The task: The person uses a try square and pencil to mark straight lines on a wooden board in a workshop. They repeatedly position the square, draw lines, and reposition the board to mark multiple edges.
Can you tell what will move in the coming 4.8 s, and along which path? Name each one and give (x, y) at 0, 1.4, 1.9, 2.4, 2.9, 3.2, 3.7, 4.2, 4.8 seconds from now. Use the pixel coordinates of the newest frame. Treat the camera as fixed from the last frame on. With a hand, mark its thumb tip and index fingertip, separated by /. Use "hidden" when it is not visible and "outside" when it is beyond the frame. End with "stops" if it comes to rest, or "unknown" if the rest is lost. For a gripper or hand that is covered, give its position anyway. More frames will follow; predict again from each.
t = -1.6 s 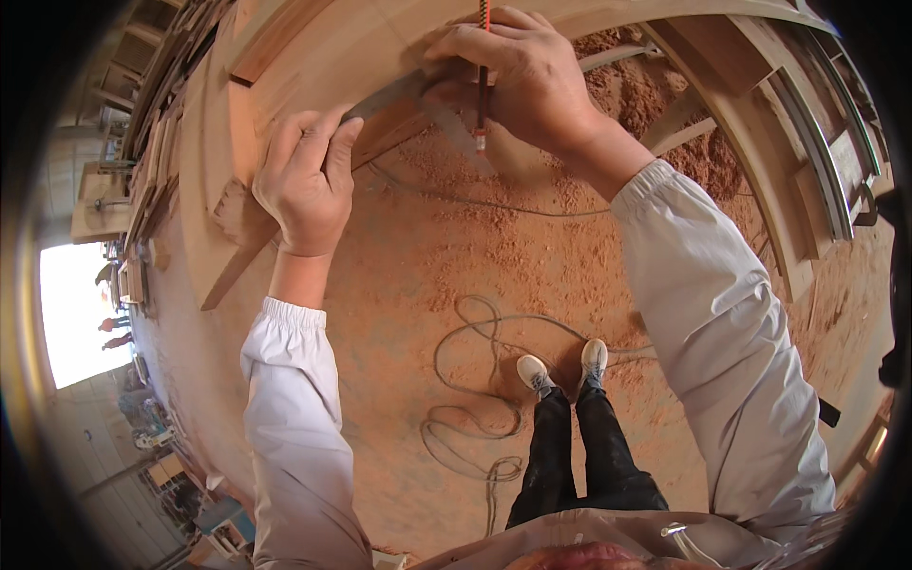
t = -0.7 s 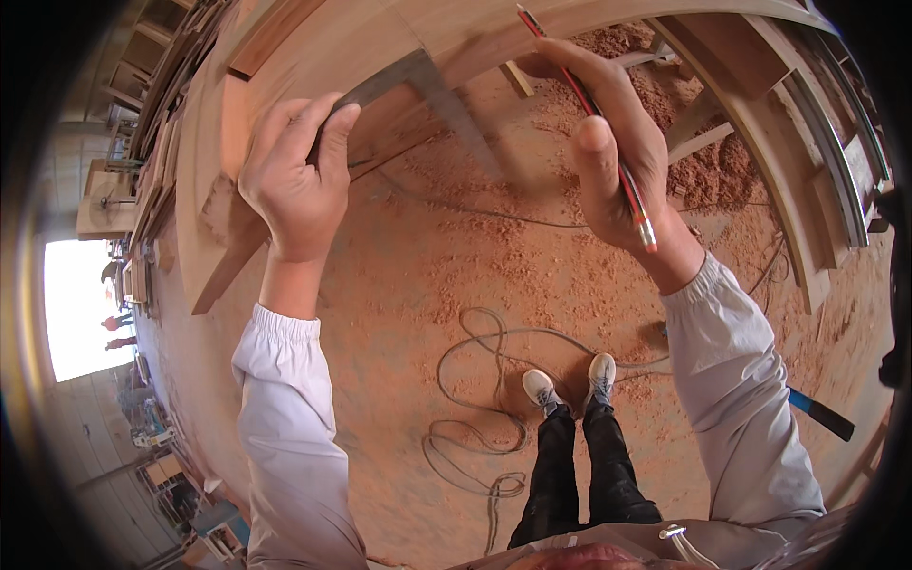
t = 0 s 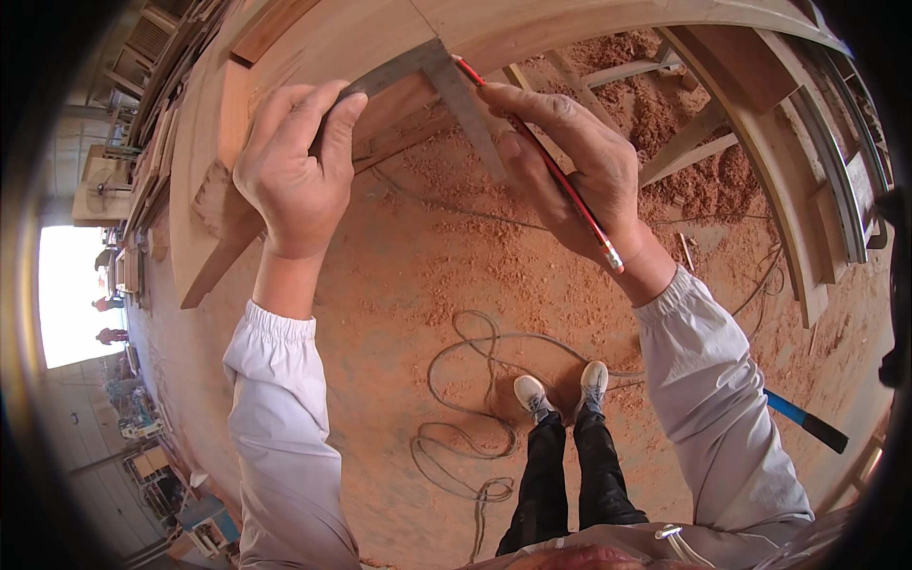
metal try square: (433, 56) (429, 64) (434, 70) (490, 399) (589, 422) (686, 399) (647, 540) hidden hidden
red and black pencil: (542, 157) (543, 168) (612, 396) (684, 457) (670, 487) (666, 523) hidden hidden hidden
short curved wooden block: (265, 24) (265, 24) (265, 24) (265, 24) (265, 24) (265, 24) (265, 24) (265, 24) outside
left hand: (360, 94)/(343, 86) (358, 99)/(342, 91) (362, 100)/(347, 97) (428, 438)/(413, 433) (531, 483)/(522, 472) (403, 90)/(407, 85) (589, 463)/(590, 444) (651, 314)/(639, 284) (342, 36)/outside
right hand: (510, 136)/(492, 89) (508, 152)/(493, 110) (587, 375)/(584, 362) (673, 458)/(672, 448) (634, 489)/(658, 486) (653, 511)/(657, 520) (597, 551)/(590, 554) (647, 539)/(643, 544) (671, 527)/(666, 530)

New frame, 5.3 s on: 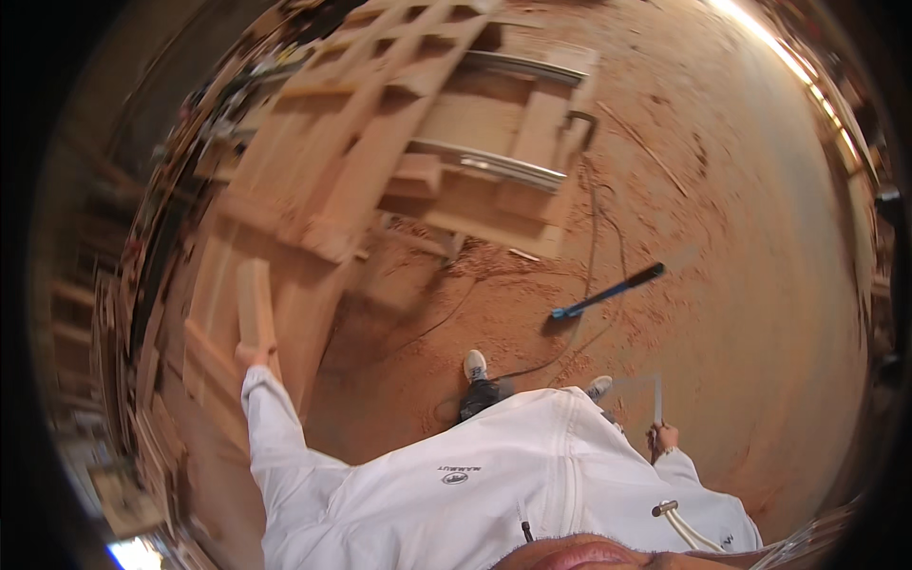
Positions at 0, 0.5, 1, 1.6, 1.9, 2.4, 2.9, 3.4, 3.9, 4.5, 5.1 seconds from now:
metal try square: (657, 378) (695, 392) (741, 322) (737, 196) (700, 112) (622, 19) outside outside (504, 5) (501, 2) outside
red and black pencil: (661, 435) hidden hidden hidden hidden (661, 49) (602, 5) (537, 18) (524, 13) (525, 12) outside
short curved wooden block: (255, 311) (387, 268) (523, 162) (548, 79) (525, 50) (426, 6) (400, 9) outside stops
left hand: (274, 340)/(254, 336) (402, 293)/(376, 291) (534, 181)/(508, 180) (558, 98)/(537, 100) (535, 66)/(512, 66) (435, 17)/(416, 23) (406, 15)/(383, 14) outside (499, 2)/(496, 0) stops
right hand: (654, 424)/(650, 429) (686, 420)/(682, 425) (740, 347)/(737, 354) (745, 221)/(745, 225) (714, 136)/(718, 142) (655, 42)/(656, 46) (590, 4)/(594, 11) (527, 17)/(528, 23) (514, 13)/(512, 14) (514, 11)/(514, 13) outside

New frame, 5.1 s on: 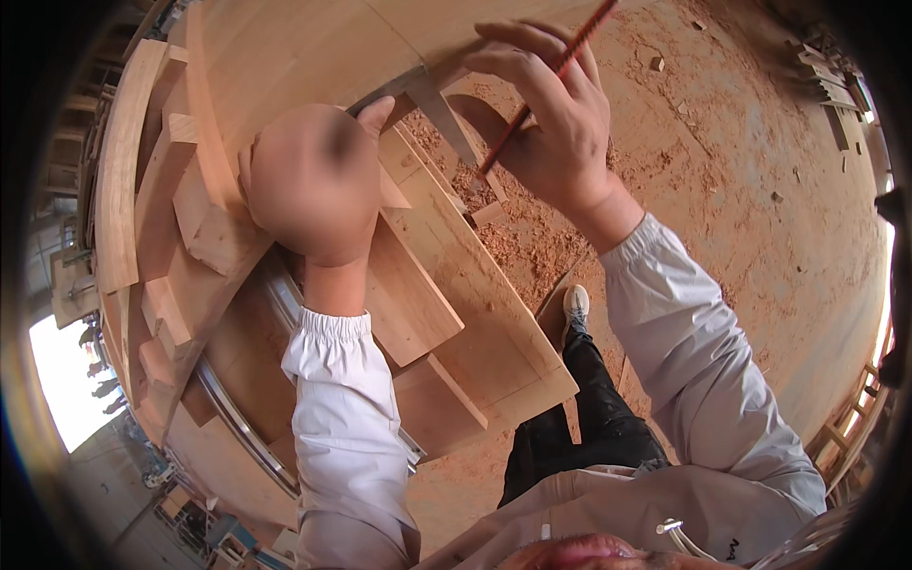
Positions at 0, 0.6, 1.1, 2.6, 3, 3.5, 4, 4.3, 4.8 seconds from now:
red and black pencil: (549, 83) (541, 91) (580, 266) (525, 172) (520, 163) (526, 156) (527, 150) (521, 157) (530, 148)
right hand: (464, 95)/(474, 64) (473, 91)/(489, 50) (536, 267)/(544, 253) (500, 159)/(480, 96) (493, 148)/(469, 97) (499, 145)/(473, 99) (495, 144)/(478, 97) (496, 148)/(474, 99) (498, 141)/(472, 97)

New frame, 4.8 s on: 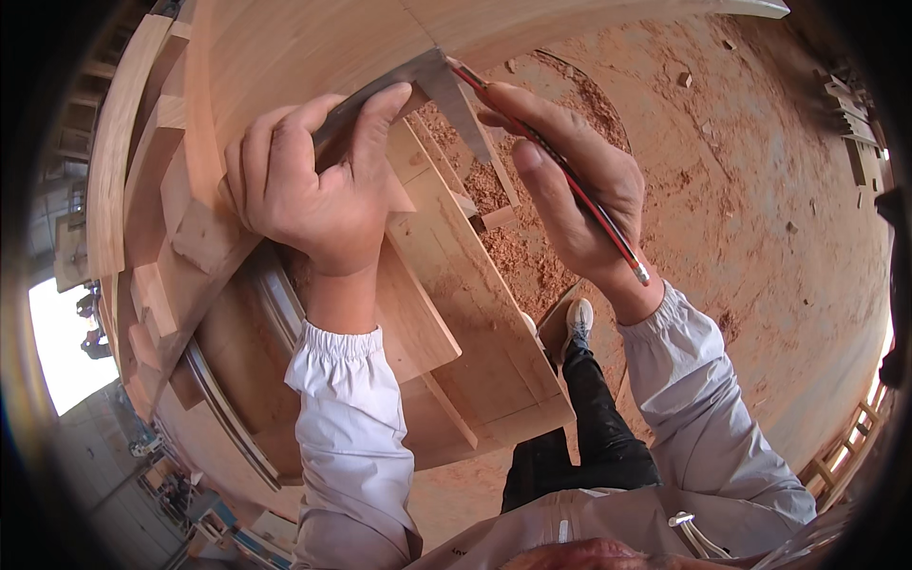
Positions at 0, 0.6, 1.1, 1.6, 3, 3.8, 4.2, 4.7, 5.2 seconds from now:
metal try square: (430, 66) (431, 66) (425, 71) (553, 336) (813, 41) hidden hidden hidden hidden
red and black pencil: (556, 162) (552, 174) (566, 196) (673, 393) (868, 159) hidden hidden hidden hidden
left hand: (401, 96)/(343, 112) (400, 97)/(341, 112) (392, 95)/(340, 113) (488, 335)/(422, 330) (780, 11)/(770, 16) outside outside outside unknown
right hand: (520, 150)/(495, 96) (518, 158)/(494, 108) (529, 169)/(515, 131) (645, 357)/(660, 325) (853, 142)/(863, 159) unknown

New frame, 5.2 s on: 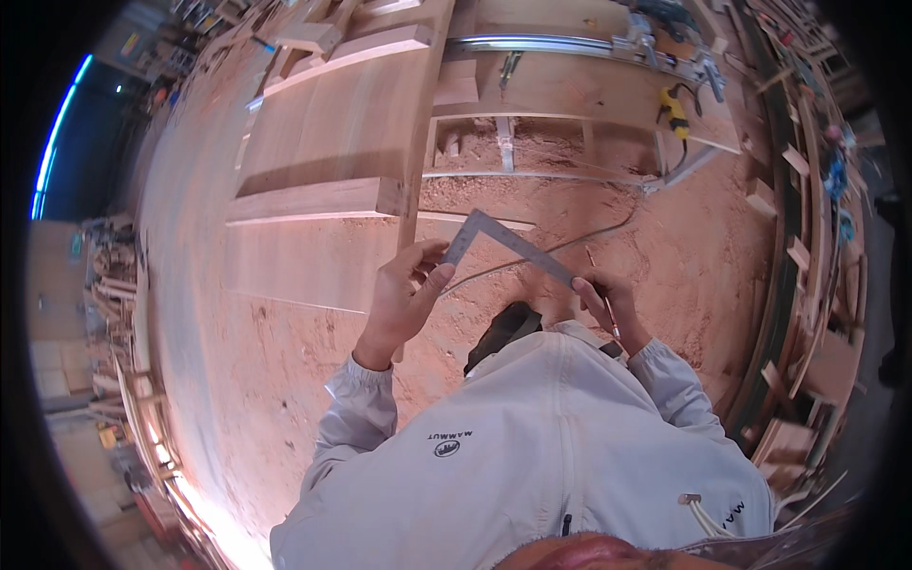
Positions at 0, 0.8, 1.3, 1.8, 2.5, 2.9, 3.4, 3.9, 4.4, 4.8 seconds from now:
metal try square: (477, 219) (428, 133) (410, 136) (427, 130) (428, 122) (430, 122) (450, 107) (420, 147) (427, 143) (409, 33)
red and black pencil: (604, 296) (571, 149) (550, 103) (533, 94) (468, 71) (491, 88) (504, 110) (514, 99) (534, 74) (529, 58)
left hand: (450, 268)/(441, 250) (425, 159)/(420, 168) (410, 158)/(404, 165) (420, 154)/(414, 155) (423, 146)/(418, 148) (422, 146)/(417, 148) (434, 132)/(428, 126) (424, 164)/(418, 164) (453, 167)/(446, 171) (395, 160)/(374, 162)
right hand: (575, 282)/(578, 294) (552, 152)/(552, 150) (534, 110)/(532, 111) (511, 102)/(512, 106) (441, 80)/(436, 86) (464, 96)/(457, 101) (479, 115)/(484, 128) (494, 107)/(491, 104) (519, 88)/(510, 76) (501, 55)/(502, 51)

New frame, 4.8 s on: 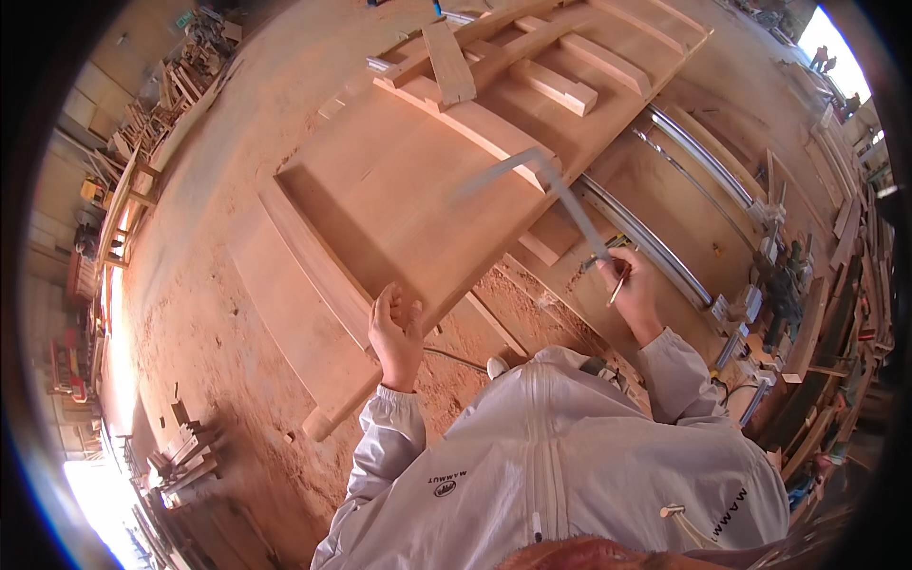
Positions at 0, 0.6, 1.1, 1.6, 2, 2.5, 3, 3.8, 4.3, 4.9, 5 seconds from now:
metal try square: (537, 157) (565, 118) (584, 127) (614, 133) (602, 156) (533, 189) (438, 214) (443, 266) (461, 261) stops
red and black pencil: (618, 288) (607, 207) (639, 241) (658, 267) (646, 305) (599, 346) (545, 334) (501, 295) (531, 317) (489, 201) (493, 200)
short curved wooden block: (447, 63) (447, 63) (441, 59) (441, 198) (448, 245) (453, 251) (455, 250) (467, 249) (459, 250) stops
left hand: (415, 304)/(398, 288) (435, 127)/(409, 132) (456, 87)/(427, 91) (413, 265)/(382, 227) (420, 303)/(396, 259) (427, 308)/(397, 265) (433, 312)/(401, 270) (431, 295)/(423, 294) (443, 294)/(431, 299) (440, 293)/(430, 290) (439, 294)/(428, 293)
right hand: (598, 263)/(604, 256) (594, 198)/(598, 194) (625, 224)/(626, 219) (645, 242)/(642, 238) (629, 279)/(627, 273) (579, 322)/(579, 312) (524, 308)/(524, 309) (481, 293)/(487, 285) (512, 306)/(515, 298) (471, 178)/(474, 163) (469, 181)/(468, 171)

